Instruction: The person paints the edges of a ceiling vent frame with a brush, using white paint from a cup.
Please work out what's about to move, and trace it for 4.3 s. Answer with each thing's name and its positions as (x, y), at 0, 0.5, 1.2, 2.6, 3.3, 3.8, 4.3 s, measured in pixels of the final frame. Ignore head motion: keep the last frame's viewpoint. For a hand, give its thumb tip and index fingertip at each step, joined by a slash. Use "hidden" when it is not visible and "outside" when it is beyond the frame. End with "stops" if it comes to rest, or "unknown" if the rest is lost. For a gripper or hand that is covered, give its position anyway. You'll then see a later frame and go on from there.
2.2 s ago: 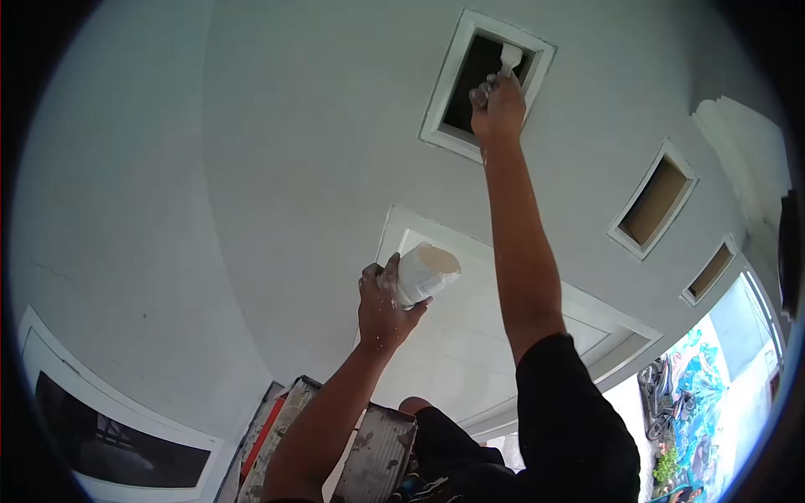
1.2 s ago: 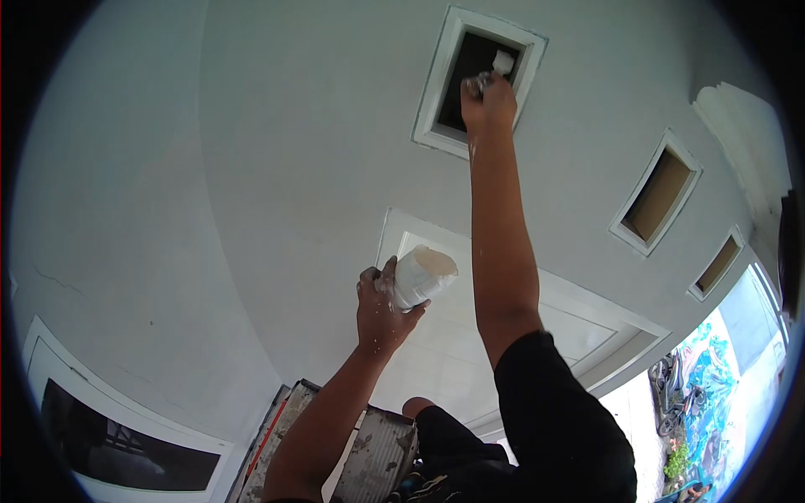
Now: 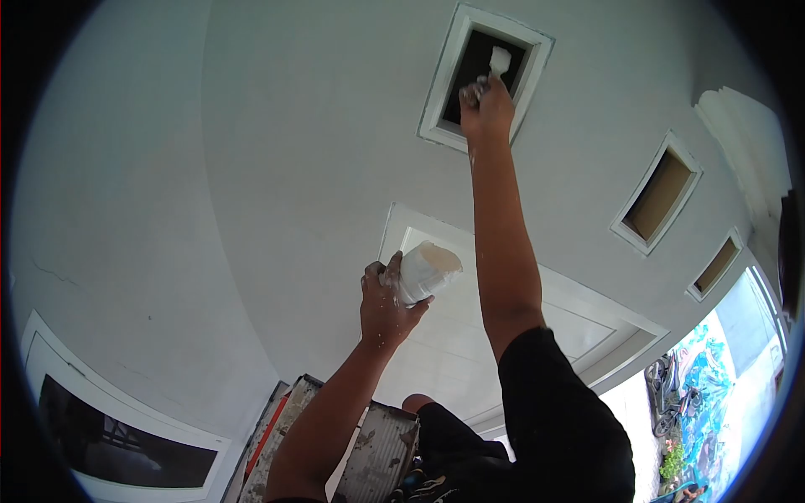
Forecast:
white plastic paint cup: (428, 272) (428, 271) (425, 271) (419, 275) (439, 292) (541, 354) (539, 372)
paintbrush: (493, 75) (506, 62) (561, 267) (624, 348) (603, 350) (638, 346) (591, 378)
left hand: (427, 302)/(397, 255) (425, 300)/(393, 253) (423, 302)/(394, 253) (420, 302)/(392, 257) (442, 320)/(423, 264) (527, 372)/(546, 315) (524, 384)/(546, 339)
right hand: (489, 72)/(488, 72) (506, 59)/(499, 62) (573, 281)/(569, 274) (643, 358)/(639, 352) (621, 354)/(615, 346) (663, 360)/(657, 343) (596, 395)/(595, 380)

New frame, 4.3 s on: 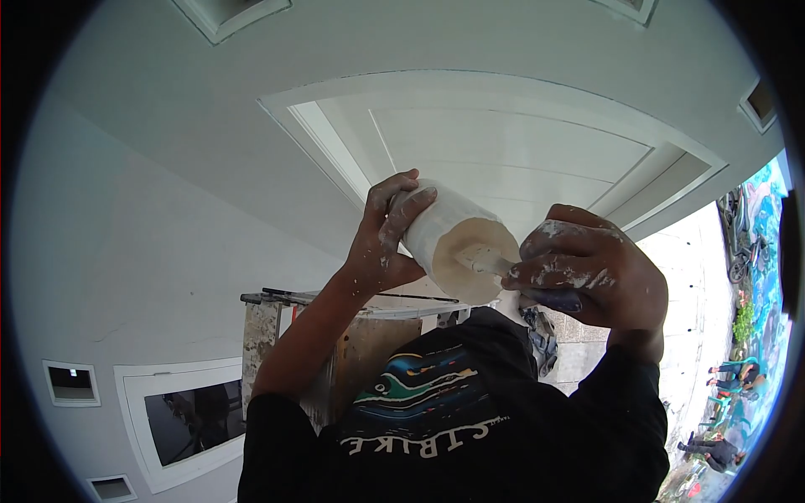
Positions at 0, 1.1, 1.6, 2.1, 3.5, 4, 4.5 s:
white plastic paint cup: (457, 244) (484, 201) (493, 194) (543, 154) (502, 183) stops
paintbrush: (516, 272) (574, 195) (582, 182) (658, 137) outside outside outside
left hand: (451, 259)/(438, 195) (465, 237)/(457, 159) (481, 234)/(455, 149) (552, 215)/(514, 109) (510, 231)/(483, 152) stops
right hand: (532, 304)/(516, 280) (612, 183)/(590, 180) (631, 173)/(609, 168) (710, 154)/(689, 133) outside outside unknown

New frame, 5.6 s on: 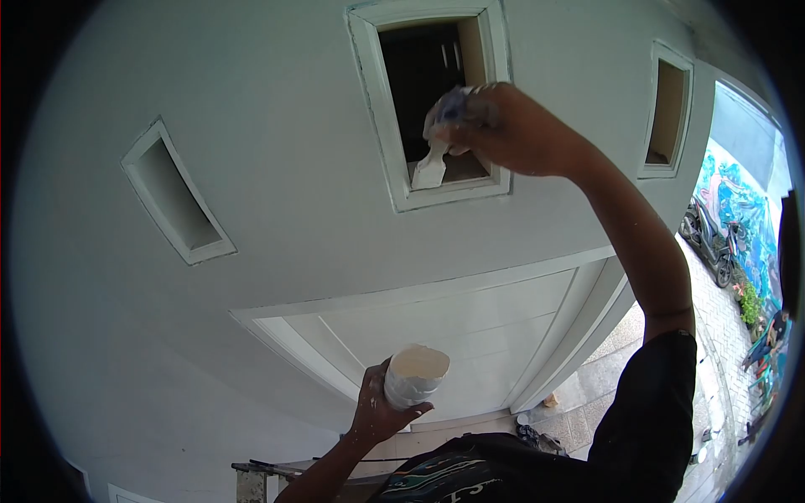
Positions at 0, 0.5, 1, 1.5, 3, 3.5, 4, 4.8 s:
white plastic paint cup: (416, 376) (416, 377) (419, 379) (422, 380) (417, 380) (418, 395) (425, 397) (422, 379)
paintbrush: (439, 147) (446, 171) (440, 170) (448, 141) (461, 342) (442, 396) (441, 404) (463, 375)
right hand: (437, 135)/(448, 137) (452, 164)/(459, 160) (451, 169)/(447, 165) (462, 136)/(468, 137) (485, 321)/(476, 316) (439, 413)/(431, 396) (446, 417)/(438, 396) (491, 355)/(482, 355)

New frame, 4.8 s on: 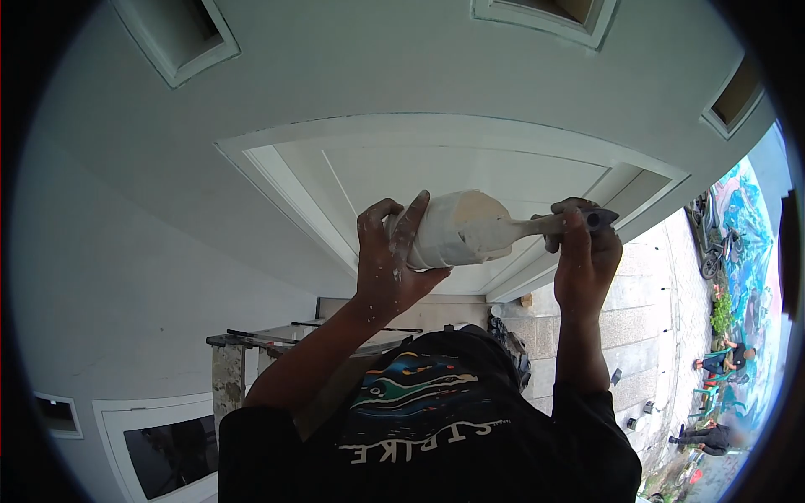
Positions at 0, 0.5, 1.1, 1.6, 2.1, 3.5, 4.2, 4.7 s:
white plastic paint cup: (458, 229) (461, 230) (459, 231) (457, 233) (454, 234) (436, 219) stops
paintbrush: (528, 228) (536, 211) (631, 46) outside outside outside outside outside
left hand: (443, 263)/(423, 195) (463, 273)/(416, 193) (474, 278)/(420, 192) (469, 280)/(419, 196) (468, 279)/(417, 197) (459, 264)/(405, 191) stops
right hand: (572, 209)/(554, 208) (579, 207)/(560, 202) (676, 75)/(660, 60) outside outside outside outside outside

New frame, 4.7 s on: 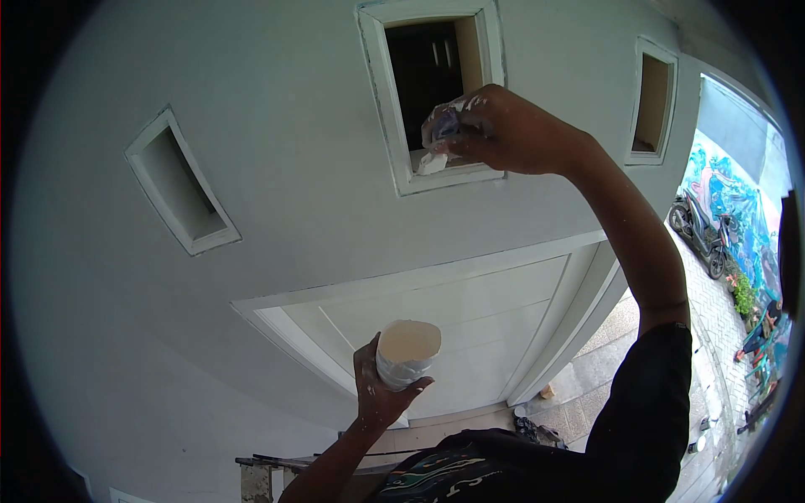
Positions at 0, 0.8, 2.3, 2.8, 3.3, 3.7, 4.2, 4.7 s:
paintbrush: (439, 148) (450, 118) (456, 136) (465, 112) (461, 133) (476, 126) (485, 128) (474, 111)
right hand: (444, 141)/(451, 131) (447, 118)/(459, 111) (452, 135)/(460, 126) (458, 107)/(466, 104) (452, 128)/(458, 113) (465, 114)/(486, 121) (472, 106)/(504, 123) (459, 90)/(486, 104)

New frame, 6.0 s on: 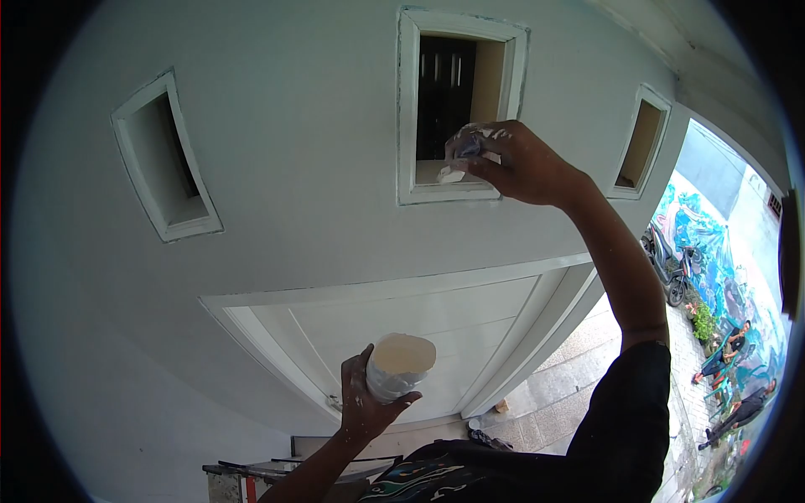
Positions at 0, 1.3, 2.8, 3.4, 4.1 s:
white plastic paint cup: (400, 366) (400, 367) (415, 393) (422, 390) (420, 385)
paintbrush: (459, 161) (457, 142) (436, 400) (468, 384) (480, 374)
left hand: (420, 398)/(368, 348) (420, 399)/(370, 348) (416, 405)/(385, 365) stops
right hand: (462, 157)/(469, 152) (454, 138)/(459, 136) (442, 410)/(434, 400) (483, 386)/(480, 378) (515, 362)/(505, 355)

